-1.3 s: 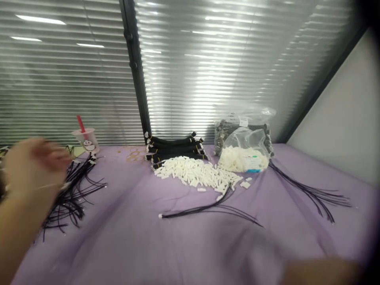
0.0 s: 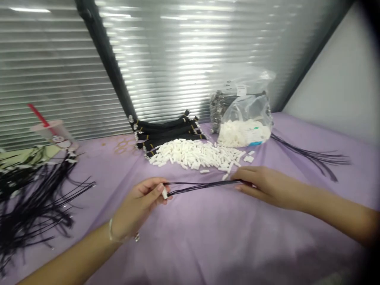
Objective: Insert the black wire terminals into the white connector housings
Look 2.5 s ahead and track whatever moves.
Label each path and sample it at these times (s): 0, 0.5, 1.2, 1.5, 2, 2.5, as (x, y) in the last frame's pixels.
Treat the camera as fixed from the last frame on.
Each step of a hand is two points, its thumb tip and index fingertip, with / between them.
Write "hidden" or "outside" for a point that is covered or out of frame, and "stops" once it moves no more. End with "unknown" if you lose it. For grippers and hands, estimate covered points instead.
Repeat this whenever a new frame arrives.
thin black wire harness with white connector: (205, 185) (191, 171) (186, 171) (186, 170) (190, 171) (190, 171)
thick bundle of black wires: (168, 130) (168, 130) (167, 130) (167, 130) (184, 122) (211, 212)
yellow rubber band: hidden hidden (145, 138) (148, 139) (152, 136) (175, 237)
left hand: (167, 184)/(169, 186) (155, 175)/(157, 174) (154, 183)/(157, 185) (154, 182)/(156, 183) (134, 171)/(135, 160) (179, 246)/(179, 241)
right hand: (233, 185)/(228, 183) (199, 154)/(201, 155) (167, 138)/(167, 133) (166, 132)/(162, 126) (178, 133)/(182, 126) (208, 224)/(206, 222)

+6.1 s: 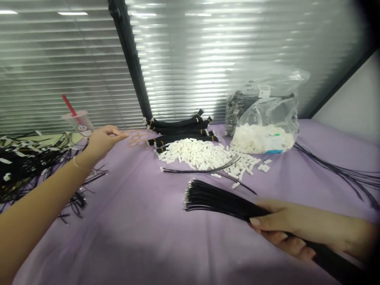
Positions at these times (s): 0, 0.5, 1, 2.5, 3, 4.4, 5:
thick bundle of black wires: (264, 219) (231, 212) (191, 216) (168, 225) (167, 227) (168, 224) (185, 215)
yellow rubber band: hidden (334, 263) hidden (250, 235) (252, 238) hidden (319, 249)
left hand: (127, 131)/(123, 136) (203, 238)/(215, 182) (182, 226)/(189, 199) (233, 235)/(224, 225) (230, 232)/(224, 226) (226, 227)/(225, 223) (243, 225)/(244, 211)
right hand: (247, 220)/(261, 228) (205, 240)/(209, 225) (241, 244)/(250, 243) (260, 234)/(248, 237) (264, 240)/(252, 239) unknown

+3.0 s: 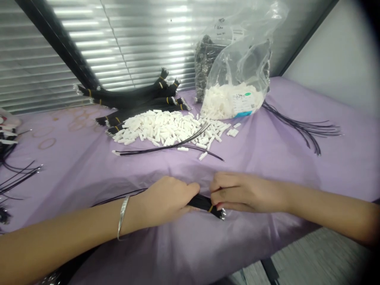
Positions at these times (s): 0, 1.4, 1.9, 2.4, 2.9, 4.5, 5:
thick bundle of black wires: (134, 212) (134, 210) (153, 196) (161, 197) stops
yellow rubber band: (211, 207) hidden (270, 200) (181, 182) hidden hidden hidden
left hand: (194, 204)/(189, 199) (190, 201)/(190, 196) (206, 195)/(209, 181) (187, 196)/(184, 190) (74, 146)/(69, 145) unknown

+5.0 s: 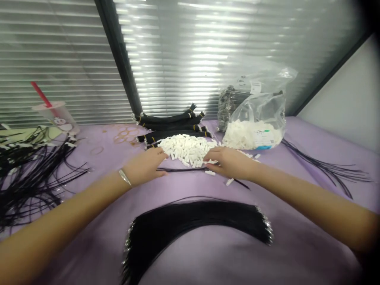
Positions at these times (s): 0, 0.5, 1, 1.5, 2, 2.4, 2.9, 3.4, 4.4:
thin black wire harness with white connector: (195, 169) (189, 169) (195, 169) (195, 172) (204, 172) (201, 172) (201, 172) (200, 172) (191, 173)
single black wire: hidden hidden hidden hidden (209, 176) (218, 171) (213, 174) (210, 174) hidden
left hand: (168, 171)/(169, 160) (160, 167)/(160, 164) (166, 169)/(167, 164) (166, 171)/(168, 165) (164, 183)/(165, 181) (165, 183)/(166, 181) (164, 185)/(165, 182) (164, 185)/(166, 183) (160, 179)/(163, 177)
right hand: (208, 166)/(205, 164) (191, 168)/(191, 169) (196, 173)/(193, 170) (137, 230)/(141, 231) (160, 188)/(162, 188) (170, 181)/(172, 183) (172, 181)/(176, 183) (171, 182)/(175, 186) (159, 201)/(159, 204)

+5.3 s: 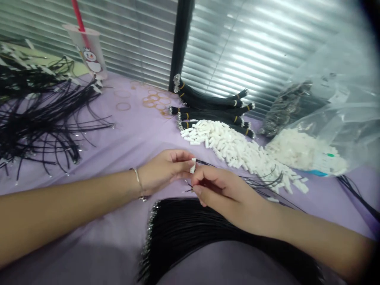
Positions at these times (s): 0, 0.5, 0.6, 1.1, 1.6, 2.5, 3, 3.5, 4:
thin black wire harness with white connector: (243, 179) (250, 172) (252, 172) (250, 174) (249, 174) (249, 177) (261, 180) (256, 180) (253, 179)
single black wire: (261, 196) (263, 182) (264, 182) (263, 183) (264, 185) (264, 186) (271, 187) (267, 187) (267, 185)
left hand: (197, 164)/(197, 163) (200, 165)/(200, 164) (202, 166)/(201, 164) (200, 169)/(198, 169) (201, 172)/(199, 171) (203, 176)/(198, 176) (199, 170)/(199, 167) (200, 171)/(200, 169) (200, 172)/(200, 171)
right hand: (195, 189)/(196, 195) (207, 163)/(207, 168) (206, 163)/(205, 167) (205, 165)/(205, 172) (206, 166)/(209, 177) (205, 169)/(205, 180) (213, 175)/(216, 183) (209, 173)/(210, 179) (203, 173)/(204, 178)

